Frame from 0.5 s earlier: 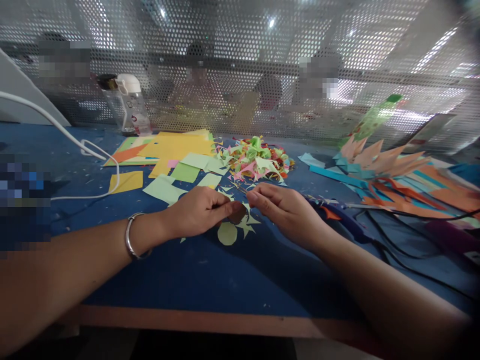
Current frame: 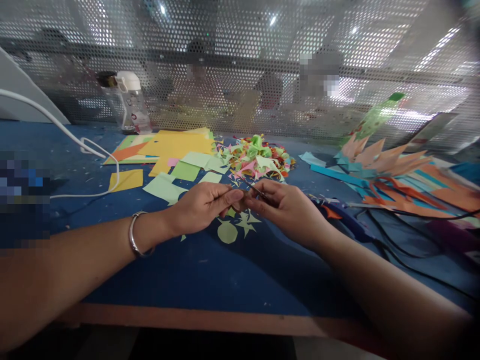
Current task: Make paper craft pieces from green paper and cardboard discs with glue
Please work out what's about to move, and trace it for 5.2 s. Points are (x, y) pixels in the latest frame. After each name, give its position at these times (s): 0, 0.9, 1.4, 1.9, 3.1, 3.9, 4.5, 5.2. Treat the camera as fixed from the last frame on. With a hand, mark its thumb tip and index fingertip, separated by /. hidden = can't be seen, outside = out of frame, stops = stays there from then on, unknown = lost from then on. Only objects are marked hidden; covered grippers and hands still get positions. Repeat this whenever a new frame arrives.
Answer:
brown cardboard disc: (239, 203) (251, 188) (256, 185) (257, 183) (287, 159) (226, 228) (216, 232) (212, 223)
small dark thread snips: (257, 192) (270, 183) (275, 176) (275, 176) (312, 155) (274, 198) (272, 202) (270, 190)
pale green paper trimmings: (247, 222) (247, 222) (247, 222) (247, 222) (247, 222) (247, 222) (247, 222) (250, 205)
left hand: (244, 191)/(239, 212) (234, 214)/(230, 201) (233, 200)/(233, 200) (232, 216)/(230, 212) (246, 224)/(247, 210) (233, 224)/(232, 218) (217, 233)/(221, 225) (212, 225)/(217, 217)
right hand: (243, 201)/(253, 207) (255, 191)/(262, 196) (261, 187)/(267, 191) (262, 187)/(269, 192) (291, 161)/(294, 171) (256, 202)/(265, 207) (259, 204)/(276, 213) (265, 198)/(275, 196)

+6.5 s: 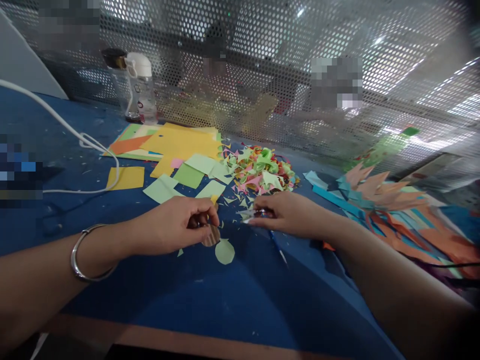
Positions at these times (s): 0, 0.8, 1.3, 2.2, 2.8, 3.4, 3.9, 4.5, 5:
brown cardboard disc: (211, 235) (207, 228) (207, 231) (205, 234) (203, 250) (203, 251) stops
small dark thread snips: (260, 213) (248, 227) (254, 212) (245, 192) (275, 229) (277, 200) (264, 195) (270, 200) (272, 214)
pale green paper trimmings: (247, 213) (241, 203) (240, 213) (248, 209) (248, 209) (248, 204) (244, 198) (248, 200) (250, 200)
left hand: (210, 235)/(214, 232) (207, 226)/(211, 223) (205, 229)/(211, 226) (206, 232)/(210, 228) (200, 250)/(205, 246) (199, 249)/(207, 246) (201, 249)/(207, 246) (199, 251)/(206, 250) (199, 250)/(207, 251)
right hand: (249, 219)/(258, 215) (239, 239)/(247, 233) (247, 217)/(256, 212) (238, 199)/(250, 198) (263, 233)/(282, 241) (260, 205)/(277, 210) (250, 200)/(270, 202) (255, 205)/(273, 206) (261, 222)/(278, 220)

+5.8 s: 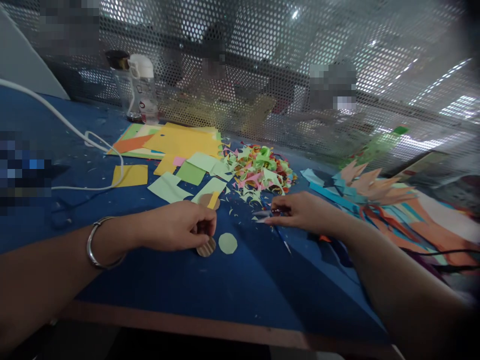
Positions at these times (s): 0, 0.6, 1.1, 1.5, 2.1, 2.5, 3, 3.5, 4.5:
brown cardboard disc: (206, 246) (201, 258) stops
small dark thread snips: (273, 213) (276, 238) (275, 257) (269, 257) stops
bright green paper square: (191, 173) (191, 173) (191, 173) (191, 173) (191, 173) (191, 173) (193, 176) (194, 175) (216, 168)
yellow paper strip: (213, 201) (213, 201) (213, 201) (213, 201) (213, 201) (213, 201) (213, 201) (213, 201) (222, 219)
long pale green paper offcut: (211, 189) (211, 189) (211, 189) (211, 189) (210, 198) (213, 199) (206, 202) stops
left hand: (201, 240)/(206, 242) (207, 204)/(206, 204) (211, 212)/(211, 205) (203, 189)/(203, 188) (212, 204)/(206, 188) (216, 201)/(208, 193) (194, 178)/(183, 170) (188, 171)/(179, 173) (214, 176)/(214, 169)
right hand: (265, 217)/(280, 218) (264, 240)/(281, 249) (260, 242)/(277, 245) (246, 225)/(257, 227) (246, 230)/(253, 233) (245, 228)/(252, 231) (244, 230)/(251, 232) (237, 237)/(242, 240) (224, 228)/(226, 224)

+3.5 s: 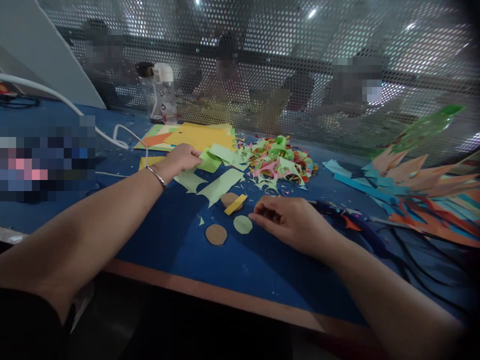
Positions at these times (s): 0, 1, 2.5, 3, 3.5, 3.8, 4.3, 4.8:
brown cardboard disc: (230, 202) (230, 202) (250, 183) (250, 184) (252, 185) (252, 185) (251, 189) (247, 189)
bright green paper square: (209, 162) (230, 151) (241, 160) (242, 173) (239, 175) (240, 174) (244, 174) (245, 174)
yellow paper strip: (235, 205) (236, 205) (263, 220) stops
left hand: (203, 161)/(195, 162) (228, 160)/(228, 155) (244, 174)/(249, 177) (247, 185)/(252, 192) (253, 186)/(255, 195) (256, 186)/(253, 195) (261, 188)/(253, 197) (257, 188)/(249, 191)
right hand: (251, 217)/(257, 221) (238, 206)/(240, 204) (254, 173)/(258, 176) (256, 173)/(258, 177) (256, 174)/(259, 176) (255, 173)/(260, 170) (255, 177)/(265, 167) (253, 178)/(264, 167)

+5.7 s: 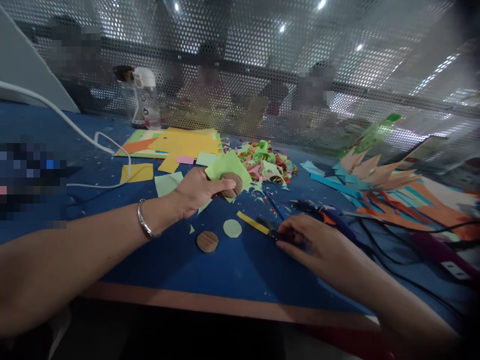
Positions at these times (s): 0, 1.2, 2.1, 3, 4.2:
small dark thread snips: (276, 234) (251, 177) (252, 175) (255, 178) (255, 180)
left hand: (238, 184)/(235, 189) (236, 175)/(232, 178) (242, 179)/(242, 183) (243, 180)/(243, 185) (245, 182)/(242, 187)
right hand: (280, 242)/(280, 239) (253, 178)/(252, 196) (255, 177)/(259, 200) (257, 182)/(260, 203) (256, 184)/(257, 203)

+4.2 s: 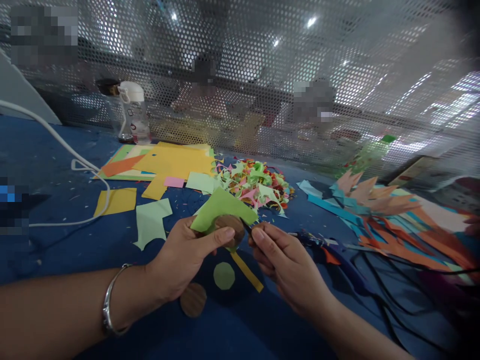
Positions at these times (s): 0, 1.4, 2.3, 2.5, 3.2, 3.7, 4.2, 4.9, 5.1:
brown cardboard disc: (227, 232) (228, 231) (231, 235) (230, 237) (231, 238) (231, 240) (234, 242) (223, 226) (226, 230)
bright green paper square: (223, 212) (227, 210) (230, 215) (230, 215) (233, 217) (234, 218) (236, 220) (228, 208) (232, 213)
left hand: (240, 230)/(236, 231) (237, 231)/(235, 239) (240, 237)/(233, 245) (241, 238)/(234, 248) (240, 241)/(228, 248) (246, 242)/(231, 257) (245, 244)/(216, 262) (232, 229)/(232, 233) (232, 235)/(233, 238)
right hand: (252, 229)/(253, 248) (253, 230)/(257, 252) (254, 235)/(260, 255) (255, 236)/(260, 255) (256, 237)/(255, 251) (257, 235)/(253, 246) (257, 233)/(252, 246) (256, 236)/(254, 248) (255, 238)/(254, 251)

